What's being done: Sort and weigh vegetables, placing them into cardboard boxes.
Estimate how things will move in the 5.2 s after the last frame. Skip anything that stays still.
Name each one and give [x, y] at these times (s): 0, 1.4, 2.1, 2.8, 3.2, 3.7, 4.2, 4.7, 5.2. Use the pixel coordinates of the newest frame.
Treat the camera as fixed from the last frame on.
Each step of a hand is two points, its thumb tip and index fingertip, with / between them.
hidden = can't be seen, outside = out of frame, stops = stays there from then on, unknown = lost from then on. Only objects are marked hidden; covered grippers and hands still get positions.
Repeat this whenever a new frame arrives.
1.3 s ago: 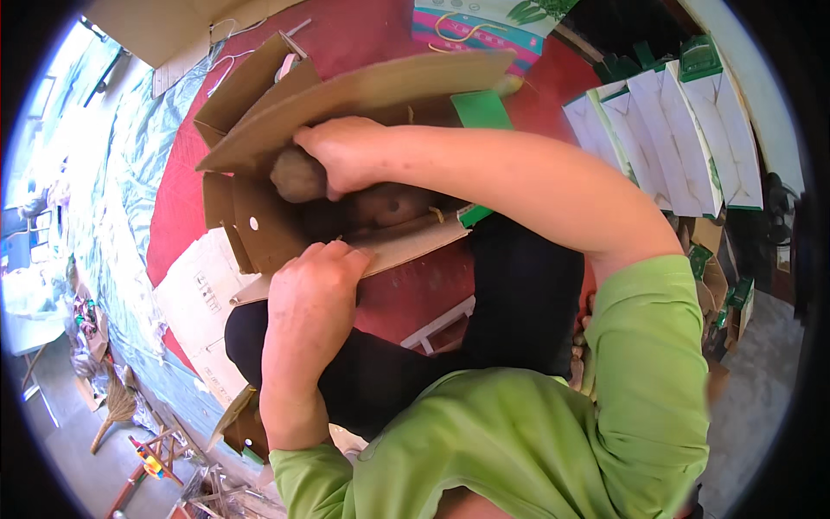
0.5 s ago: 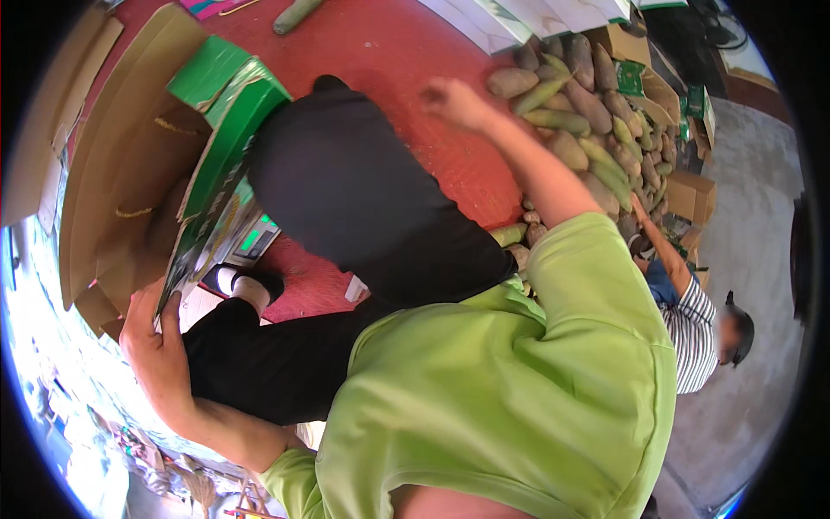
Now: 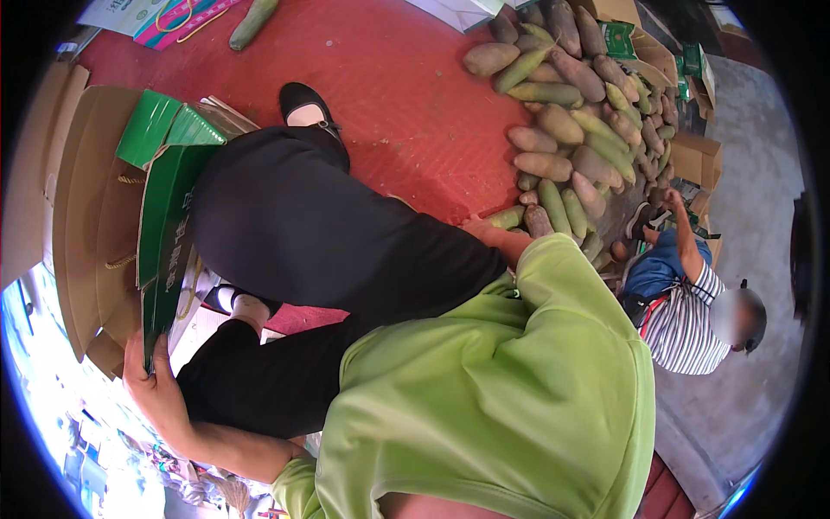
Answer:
green radish: [503, 218] [473, 91] [104, 164] [188, 201] stops
pale brown radish: [538, 222] [538, 222] [538, 222] [538, 222] [538, 222] [538, 222] [538, 222] [538, 222] [503, 162]
left hand: [156, 337]/[152, 327] [176, 339]/[171, 324] [175, 338]/[172, 325] [167, 337]/[161, 322] [162, 338]/[157, 327] [157, 335]/[152, 324] [156, 335]/[150, 327] [158, 332]/[150, 326] [174, 344]/[164, 329]
right hand: [458, 241]/[453, 233] [468, 105]/[467, 78] [61, 221]/[28, 222] [326, 68]/[316, 47] [463, 206]/[458, 200] [504, 244]/[493, 234] [498, 236]/[496, 231] [500, 235]/[501, 231] [470, 213]/[469, 211]

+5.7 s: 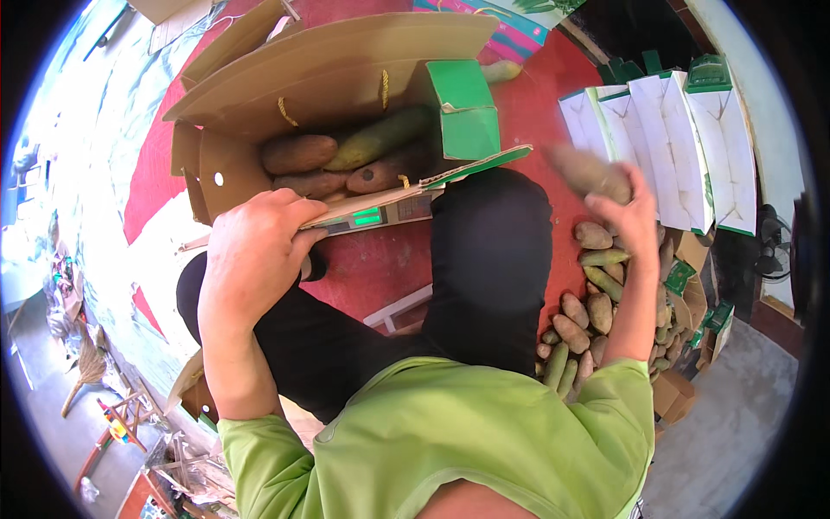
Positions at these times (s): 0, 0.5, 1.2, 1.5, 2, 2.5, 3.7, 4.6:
pale brown radish: [590, 174] [352, 94] [423, 123] stops
brown radish: [571, 332] [571, 332] [571, 332] [571, 332] [571, 332] [571, 332] [560, 321] [595, 221]
left hand: [309, 232]/[315, 211] [304, 214]/[312, 194] [303, 216]/[305, 183] [307, 210]/[307, 179] [297, 212]/[303, 180] [259, 198]/[268, 176] [289, 215]/[294, 192] [269, 225]/[265, 189]
right hand: [591, 201]/[611, 169] [384, 118]/[383, 45] [549, 176]/[548, 166] [506, 243]/[503, 236] [472, 270]/[471, 266] [489, 304]/[492, 300] [561, 338]/[577, 321] [600, 237]/[614, 220]

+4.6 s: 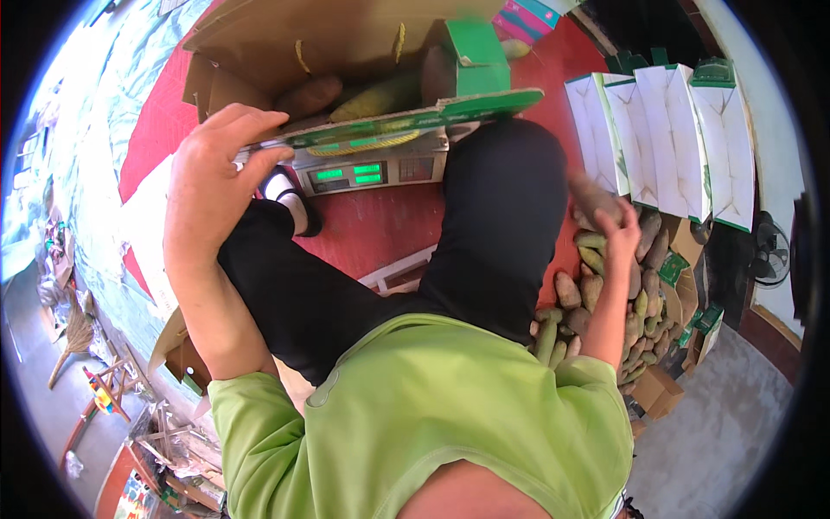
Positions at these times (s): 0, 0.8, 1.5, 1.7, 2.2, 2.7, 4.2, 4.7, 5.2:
green and white cardboard box: [357, 75] [357, 75] [347, 72] [338, 71] [258, 78] [141, 202] hidden hidden hidden
green and white cardboard box: [724, 145] [724, 145] [724, 145] [724, 145] [724, 145] [724, 145] [724, 145] [727, 146] [725, 104]
brown radish: [594, 201] [336, 85] [336, 85] [336, 85] [336, 85] [336, 85] hidden hidden hidden
left hand: [277, 151]/[278, 116] [273, 159]/[274, 129] [300, 155]/[293, 146] [296, 158]/[299, 153] [184, 174]/[174, 174] [129, 298]/[128, 301] [346, 162]/[354, 143] [339, 149]/[343, 136] [337, 152]/[339, 140]
right hand: [600, 213]/[614, 199] outside outside outside outside [150, 112]/[149, 111] [682, 125]/[691, 123] [732, 211]/[740, 239] [715, 165]/[732, 180]

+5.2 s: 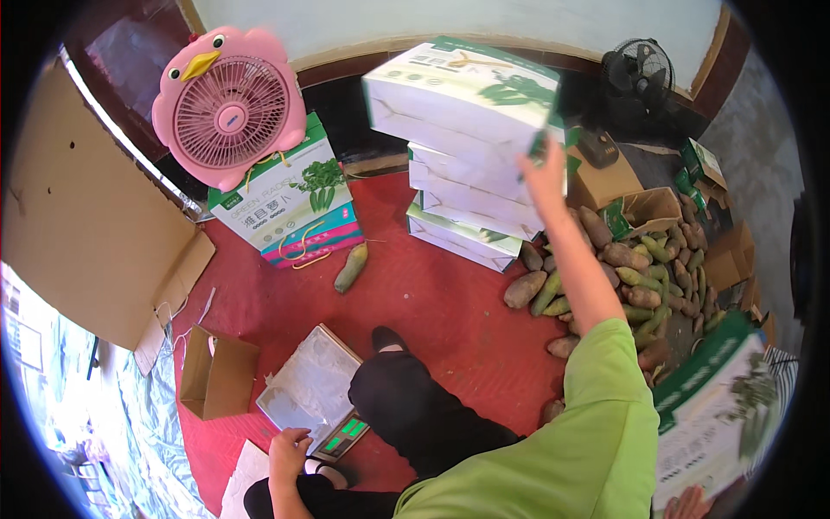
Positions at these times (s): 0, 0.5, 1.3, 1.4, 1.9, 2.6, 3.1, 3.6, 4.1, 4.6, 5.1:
green and white cardboard box: [464, 101] [440, 104] [339, 209] [309, 255] [238, 375] [276, 364] [271, 385] stops
brown radish: [563, 346] [563, 346] [563, 346] [563, 346] [563, 346] [563, 346] [563, 346] [563, 346] [563, 346] [478, 346] [455, 365]
left hand: [310, 441]/[307, 433] [308, 444]/[304, 435] [299, 438]/[293, 429] [290, 438]/[284, 427] [222, 444]/[190, 433] [270, 437]/[265, 431] [275, 451]/[268, 439] [275, 454]/[276, 449] [264, 454]/[261, 447] [263, 452]/[259, 449] [268, 453]/[268, 446]
right hand: [516, 154]/[540, 132] [482, 137]/[496, 131] [397, 127]/[394, 114] [350, 165]/[351, 150] [266, 362]/[268, 355] [356, 310]/[345, 306] [355, 337]/[344, 324] [397, 348]/[402, 343] [493, 395]/[495, 390] [507, 348]/[500, 339] [499, 371]/[497, 344]

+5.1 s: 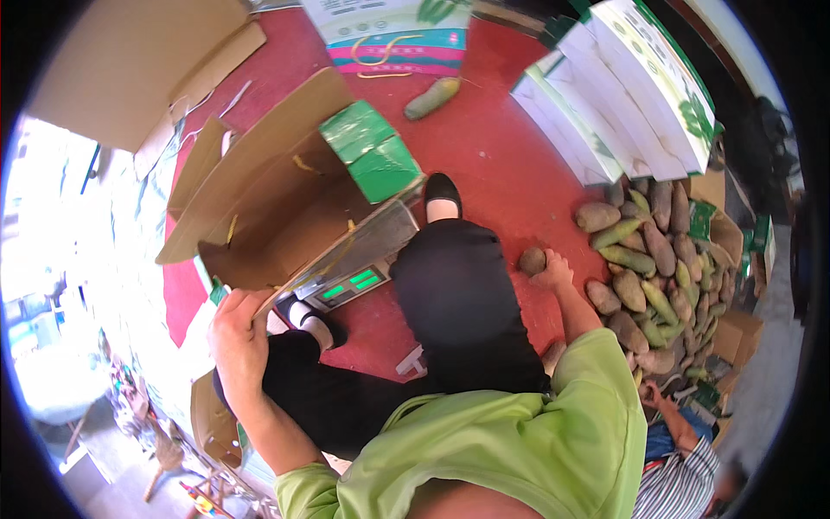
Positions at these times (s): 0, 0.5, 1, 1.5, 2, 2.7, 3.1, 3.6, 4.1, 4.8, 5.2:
brown radish: [533, 261] [505, 127] [245, 247] hidden hidden hidden [322, 238] stops
long green radish: hidden hidden hidden hidden hidden [498, 210] [503, 204] [505, 163] [304, 119] [353, 238] [353, 238]
left hand: [263, 306]/[266, 295] [266, 311]/[270, 299] [272, 313]/[277, 305] [269, 319]/[275, 306] [259, 311]/[265, 297] [260, 308]/[256, 300] [262, 316]/[265, 300] [271, 322]/[275, 307] [274, 320]/[279, 306] [270, 318]/[274, 305] [270, 318]/[272, 305]
right hand: [535, 280]/[545, 252] [495, 171]/[503, 106] [292, 261]/[267, 217] [295, 273]/[283, 258] [312, 174]/[292, 139] [495, 214]/[523, 210] [486, 206]/[517, 207] [494, 181]/[510, 157] [298, 163]/[291, 81] [401, 128]/[386, 99] [524, 242]/[527, 222]

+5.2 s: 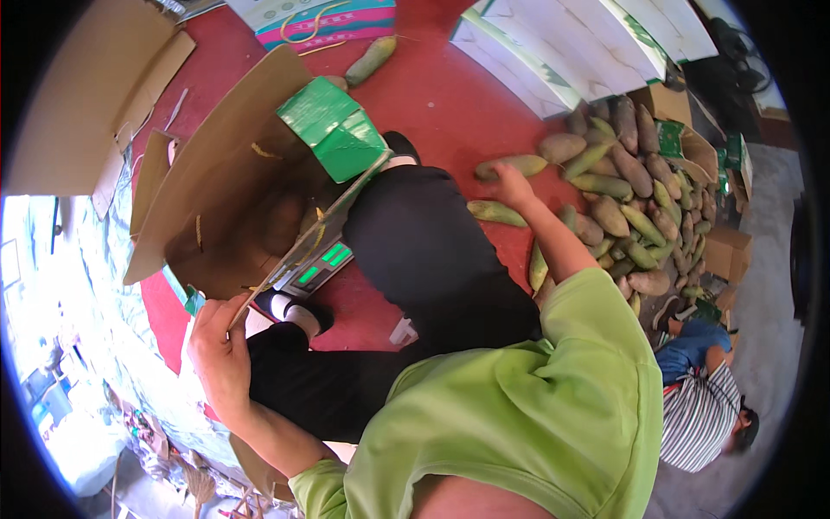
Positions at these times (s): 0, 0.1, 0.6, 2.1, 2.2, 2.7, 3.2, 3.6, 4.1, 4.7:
green radish: [497, 213] [485, 210] [516, 216] hidden [286, 191] stops
green radish: [512, 166] [512, 166] [512, 166] [512, 166] [512, 166] [512, 166] [506, 168] [506, 172] [468, 107] [128, 291]
right hand: [485, 186]/[484, 166] [487, 203]/[484, 180] [468, 212]/[467, 203] [229, 198]/[197, 188] [230, 178]/[198, 159] [467, 148]/[462, 132] [487, 176]/[479, 163] [492, 175]/[485, 165] [471, 115]/[475, 76] [194, 255]/[148, 208]

